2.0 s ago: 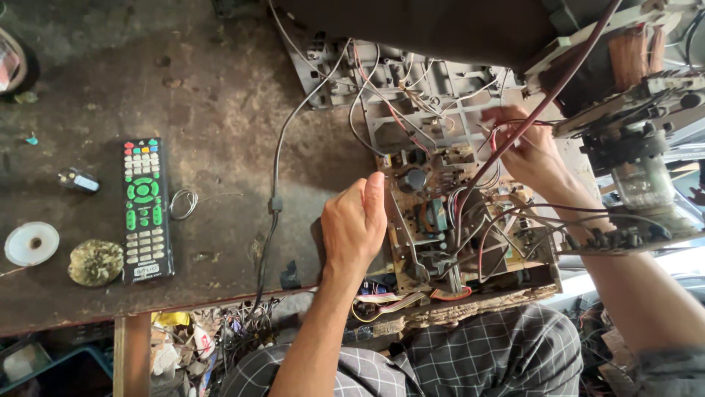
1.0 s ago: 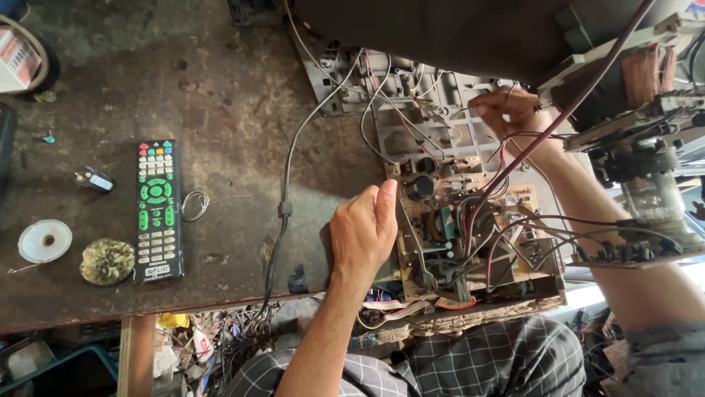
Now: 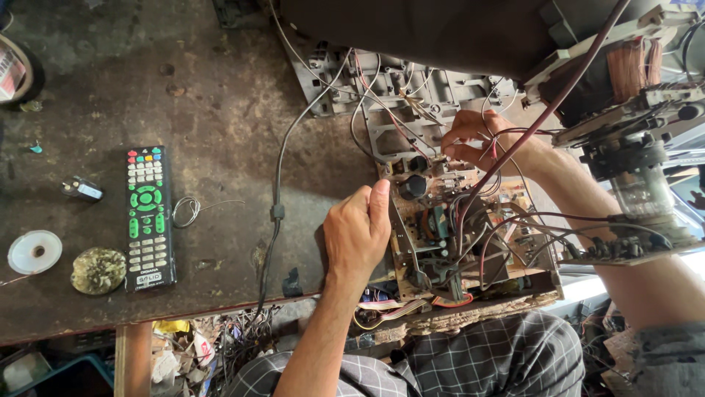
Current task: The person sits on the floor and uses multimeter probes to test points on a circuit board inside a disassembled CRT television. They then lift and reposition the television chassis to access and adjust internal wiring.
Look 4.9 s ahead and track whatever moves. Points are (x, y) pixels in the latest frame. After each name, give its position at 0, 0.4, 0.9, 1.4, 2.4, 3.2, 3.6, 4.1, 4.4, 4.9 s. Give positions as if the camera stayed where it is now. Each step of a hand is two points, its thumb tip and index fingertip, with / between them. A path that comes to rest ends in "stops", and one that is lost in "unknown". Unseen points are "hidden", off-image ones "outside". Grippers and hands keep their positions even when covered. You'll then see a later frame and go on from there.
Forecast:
thin grey wire: (483, 116) (480, 116) (461, 128) (463, 113) (466, 126) stops
right hand: (452, 151)/(446, 146) (448, 157)/(441, 151) (442, 158)/(448, 131) (453, 138)/(456, 118) (479, 147)/(468, 137) (463, 153)/(463, 138) (469, 147)/(468, 139) (472, 148)/(468, 140) (464, 156)/(467, 140) (486, 143)/(471, 141)

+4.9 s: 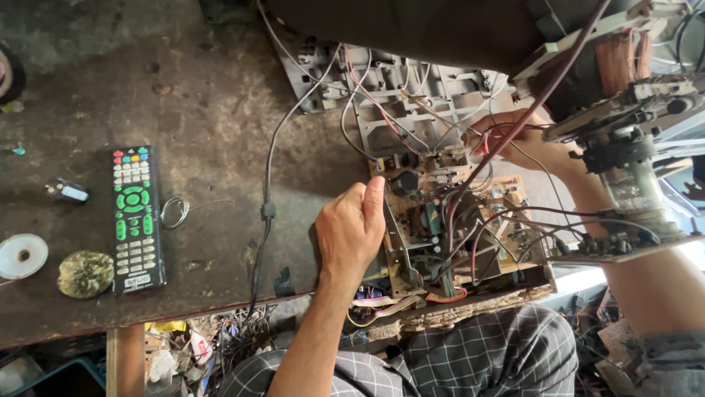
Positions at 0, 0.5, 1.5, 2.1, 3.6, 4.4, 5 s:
brown TV circuit board: (460, 225) (460, 224) (459, 226) (455, 220) (472, 192) (462, 136) (459, 131)
left hand: (378, 180)/(364, 210) (378, 180)/(365, 212) (365, 171)/(355, 199) (321, 156)/(301, 198) (348, 170)/(343, 174) (309, 104)/(311, 113) (306, 102)/(310, 109)
right hand: (480, 137)/(466, 135) (469, 146)/(466, 138) (519, 138)/(523, 144) (512, 177)/(518, 204) (512, 173)/(517, 202) (506, 179)/(517, 209) (504, 180)/(516, 210)

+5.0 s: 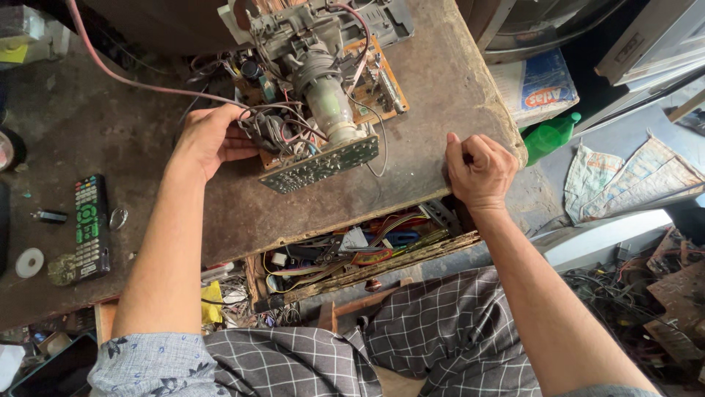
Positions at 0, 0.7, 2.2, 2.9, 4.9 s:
left hand: (240, 112)/(251, 117) (217, 109)/(229, 125) (296, 181)/(294, 189) (270, 193)/(277, 209) outside
right hand: (451, 134)/(471, 163) (451, 134)/(470, 162) (477, 126)/(489, 148) (466, 148)/(482, 169) outside

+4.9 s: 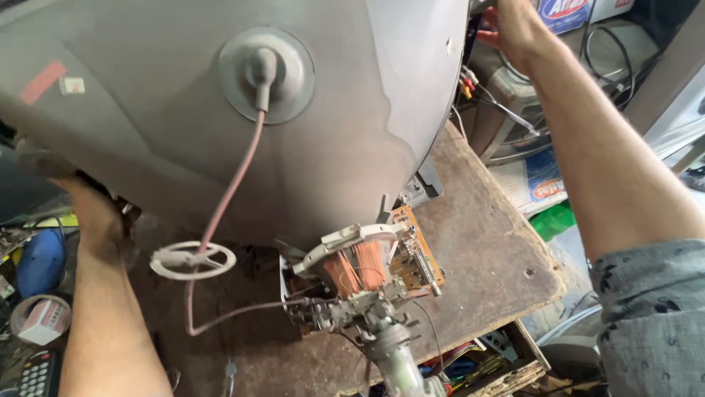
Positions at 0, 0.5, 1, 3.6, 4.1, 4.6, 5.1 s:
brown TV circuit board: (369, 276) (369, 276) (369, 276) (369, 276) (369, 276) (369, 276) (367, 291)
thin grey wire: (458, 119) (450, 114) (462, 128) hidden hidden hidden (419, 208)
left hand: (33, 160)/(94, 138) (23, 199)/(74, 164) (108, 283)/(117, 283) unknown
right hand: outside (452, 116)/(463, 111) (476, 153)/(476, 129) unknown

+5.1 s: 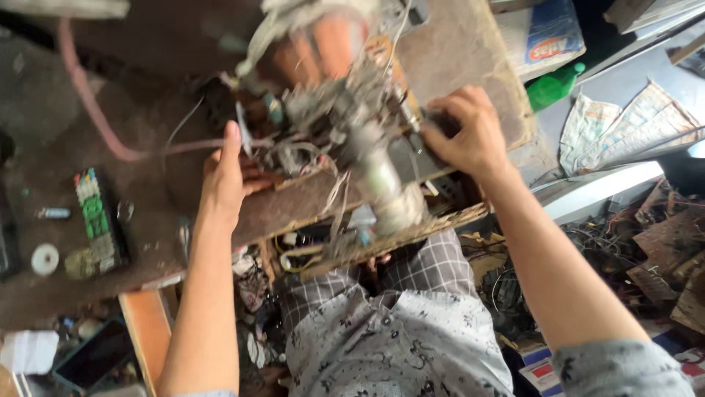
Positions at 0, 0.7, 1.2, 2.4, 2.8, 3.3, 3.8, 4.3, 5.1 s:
brown TV circuit board: (328, 127) (340, 134) (343, 136) (331, 104) (331, 104) (331, 104) (338, 133) (337, 145) (334, 136)
left hand: (231, 128)/(249, 148) (245, 161)/(242, 187) (249, 174)/(254, 193) (312, 191)/(297, 184) (310, 192)/(300, 186) (304, 191)/(294, 187) (289, 202)/(277, 196) (276, 225)/(268, 203) (278, 207)/(270, 200)
right hand: (431, 130)/(436, 110) (423, 142)/(426, 122) (425, 144)/(428, 124) (492, 136)/(489, 119) (497, 138)/(491, 119) (477, 137)/(469, 118) (433, 142)/(434, 127) (421, 144)/(424, 134) (419, 140)/(420, 128)

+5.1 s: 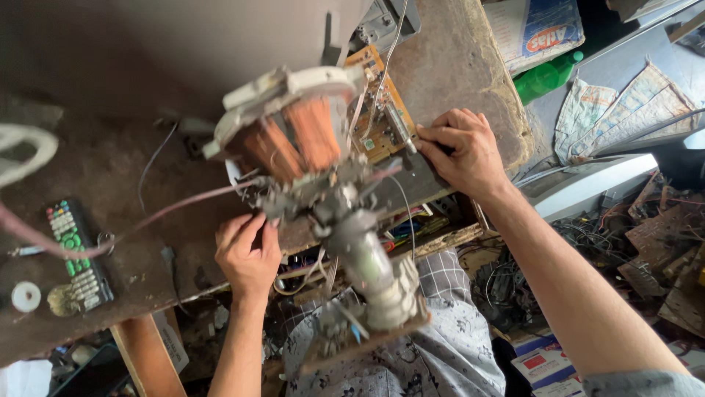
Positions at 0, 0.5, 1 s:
brown TV circuit board: (328, 143) (319, 117) (319, 117)
left hand: (271, 221)/(263, 214) (314, 277)/(300, 263) (315, 309)/(314, 296)
right hand: (418, 146)/(419, 133) (407, 234)/(408, 220) (426, 274)/(422, 263)

